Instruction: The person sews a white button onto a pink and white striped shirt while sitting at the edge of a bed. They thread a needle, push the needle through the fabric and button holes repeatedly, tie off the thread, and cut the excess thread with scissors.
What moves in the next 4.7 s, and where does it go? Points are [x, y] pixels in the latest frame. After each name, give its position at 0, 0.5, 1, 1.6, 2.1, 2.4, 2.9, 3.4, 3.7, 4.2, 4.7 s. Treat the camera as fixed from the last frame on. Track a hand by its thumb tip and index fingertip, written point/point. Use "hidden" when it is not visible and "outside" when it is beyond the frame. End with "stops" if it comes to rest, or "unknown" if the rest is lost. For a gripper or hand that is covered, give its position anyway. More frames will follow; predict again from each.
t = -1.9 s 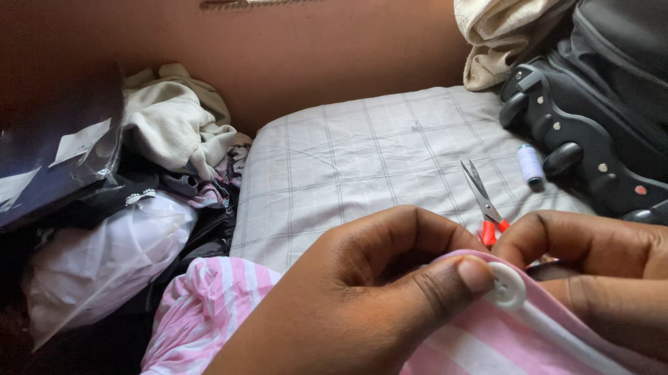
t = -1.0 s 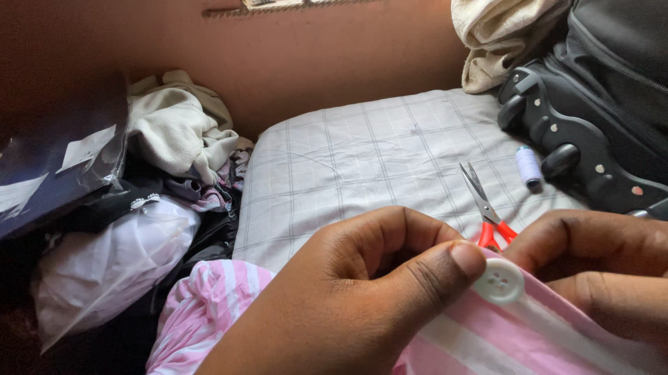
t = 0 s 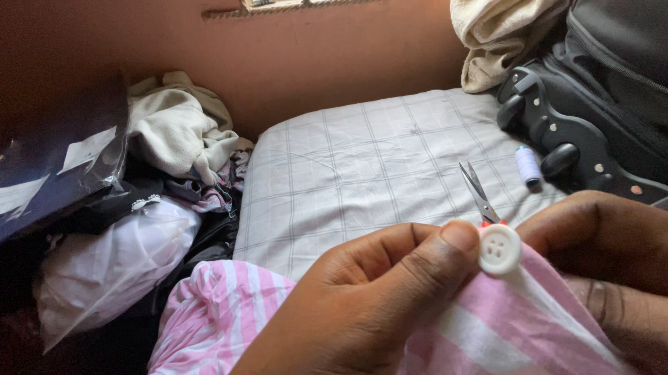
pink and white striped shirt: [491, 323] [498, 330] [504, 333] [516, 332] [506, 321] [502, 324] [505, 332] [491, 313] [492, 327] [495, 350] [490, 356]
white button: [498, 250] [516, 260] [518, 258] [529, 258] [515, 239] [508, 242] [518, 257] [490, 222] [504, 243] [506, 255] hidden
left hand: [457, 233]/[491, 257] [477, 237]/[503, 264] [483, 244]/[513, 255] [497, 236]/[513, 259] [475, 230]/[518, 243] [472, 227]/[539, 254] [480, 237]/[517, 255] [457, 213]/[506, 224] [470, 232]/[501, 241] [487, 239]/[487, 264] [494, 257]/[483, 279]
right hand: [540, 286]/[520, 259] [547, 281]/[526, 246] [539, 278]/[525, 237] [535, 274]/[527, 227] [532, 269]/[530, 218] [527, 268]/[529, 214] [528, 266]/[538, 207] [532, 260]/[558, 193] [533, 263]/[545, 182] [541, 258]/[529, 192] [511, 263]/[517, 244]

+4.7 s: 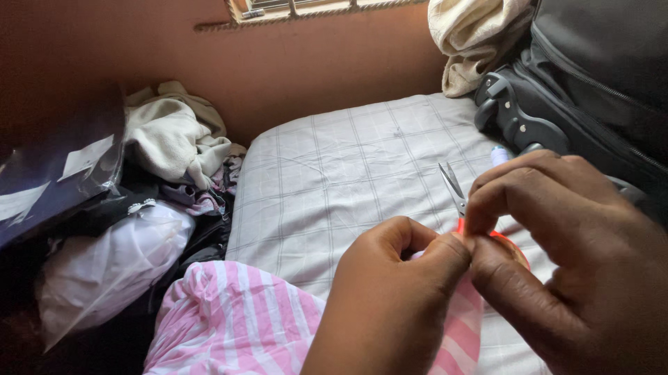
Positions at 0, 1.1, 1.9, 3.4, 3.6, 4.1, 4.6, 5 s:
pink and white striped shirt: [459, 331] [452, 329] [426, 358] [415, 324] [422, 331] [419, 331] [420, 335] [422, 346]
white button: hidden hidden [456, 304] [430, 230] [438, 224] [444, 226] [452, 236] [454, 242]
sewing needle with white thread: hidden hidden hidden hidden [442, 222] [455, 231] [457, 238] [457, 244]
left hand: [461, 242]/[455, 264] [452, 247]/[466, 257] [438, 291]/[437, 308] [409, 223]/[421, 234] [418, 220]/[433, 234] [420, 219]/[434, 234] [430, 230]/[443, 243] [442, 236]/[443, 246]
right hand: [475, 247]/[480, 230] [474, 256]/[454, 232] [484, 117]/[473, 107] [481, 184]/[472, 180] [470, 242]/[475, 223] [483, 255]/[490, 231] [483, 256]/[488, 231] [487, 260]/[491, 237]

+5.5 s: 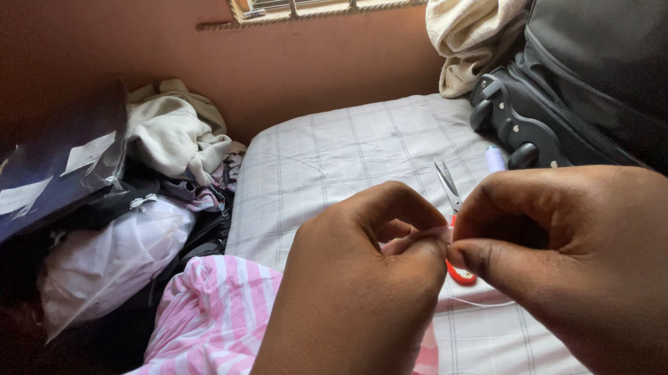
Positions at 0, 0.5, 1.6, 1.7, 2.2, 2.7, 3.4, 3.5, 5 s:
pink and white striped shirt: [426, 352] [408, 330] [414, 325] [421, 325] [428, 326] [430, 322] [451, 318] [451, 319] [384, 266]
white button: [427, 226] [418, 222] [424, 218] [426, 218] [435, 214] [444, 214] [455, 245] [454, 244] [441, 276]
sewing needle with white thread: [446, 242] [434, 233] [426, 229] hidden hidden hidden [477, 194] [483, 194] hidden
left hand: [438, 239]/[442, 240] [413, 223]/[412, 225] [413, 218]/[419, 217] [418, 215]/[426, 211] [421, 222]/[432, 218] [438, 220]/[442, 213] [448, 238]/[453, 224] [451, 238]/[456, 224] [419, 271]/[441, 258]
right hand: [460, 249]/[472, 243] [444, 247]/[454, 236] [444, 236]/[447, 233] [443, 235]/[444, 230] [446, 225]/[451, 186] [468, 225]/[465, 198] [489, 203]/[446, 215] [485, 202]/[449, 214] [442, 115]/[446, 113]

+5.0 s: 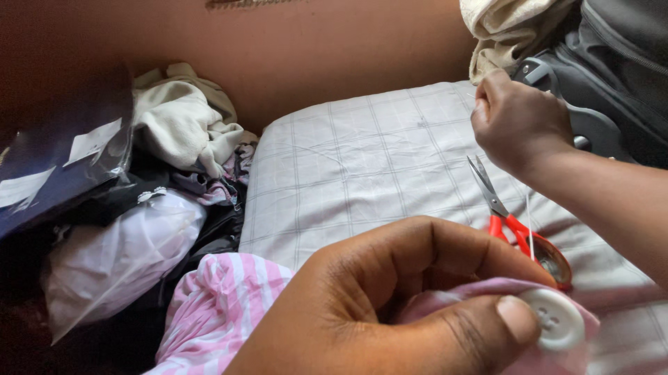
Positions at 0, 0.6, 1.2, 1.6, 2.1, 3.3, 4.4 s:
pink and white striped shirt: [459, 297] [321, 287] [222, 280] [222, 285] [211, 303] outside outside
white button: [551, 320] hidden hidden hidden hidden outside outside
red-handled scissors: [497, 207] [497, 207] [497, 207] [497, 207] [497, 207] [569, 225] [604, 272]
right hand: [481, 101]/[484, 99] [476, 125]/[475, 126] [427, 154]/[419, 157] [427, 162]/[423, 166] [474, 193]/[492, 173] [595, 253]/[555, 264] [636, 287]/[664, 320]

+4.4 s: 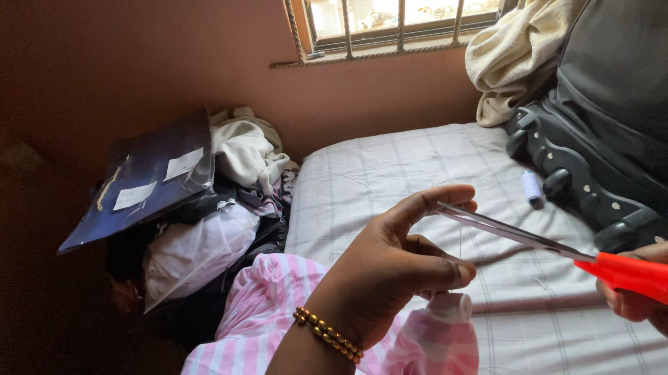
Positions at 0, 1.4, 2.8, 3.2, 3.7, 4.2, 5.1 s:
pink and white striped shirt: [266, 318] [262, 313] [264, 314] [267, 314] [291, 318] [280, 322] [314, 323]
white button: [459, 307] [456, 318] [455, 326] hidden hidden hidden [545, 309]
red-handled scissors: [574, 255] [575, 263] [580, 264] [548, 267] [530, 227] stops
left hand: [463, 275]/[469, 203] [466, 283]/[469, 201] [480, 293]/[476, 194] [454, 254]/[426, 165] [481, 246]/[453, 166] [435, 228]/[412, 152] [513, 245]/[509, 251]
right hand: [615, 280]/[637, 306] [637, 285]/[626, 307] [578, 313]/[595, 303] [576, 311]/[596, 298] [516, 263]/[496, 247] [502, 280]/[498, 279] [538, 268]/[532, 263]

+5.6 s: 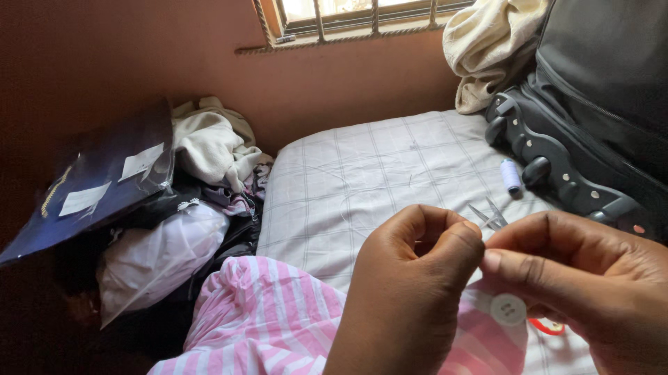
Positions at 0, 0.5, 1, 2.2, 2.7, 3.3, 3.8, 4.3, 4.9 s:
white button: [508, 309] [502, 305] [498, 305] [491, 323] [490, 326] [488, 329] [489, 330] [491, 337] [485, 322]
left hand: [472, 231]/[477, 244] [471, 228]/[484, 240] [465, 222]/[477, 242] [491, 233]/[491, 242] [483, 236]/[488, 244] [478, 236]/[483, 247] [484, 236]/[485, 245] [485, 220]/[492, 228] [456, 216]/[468, 233]
right hand: [504, 260]/[501, 252] [513, 237]/[497, 245] [514, 240]/[502, 245] [520, 230]/[508, 225] [525, 233]/[512, 237] [522, 229]/[508, 228] [522, 228]/[509, 232] [521, 235]/[505, 236] [526, 236]/[522, 235]

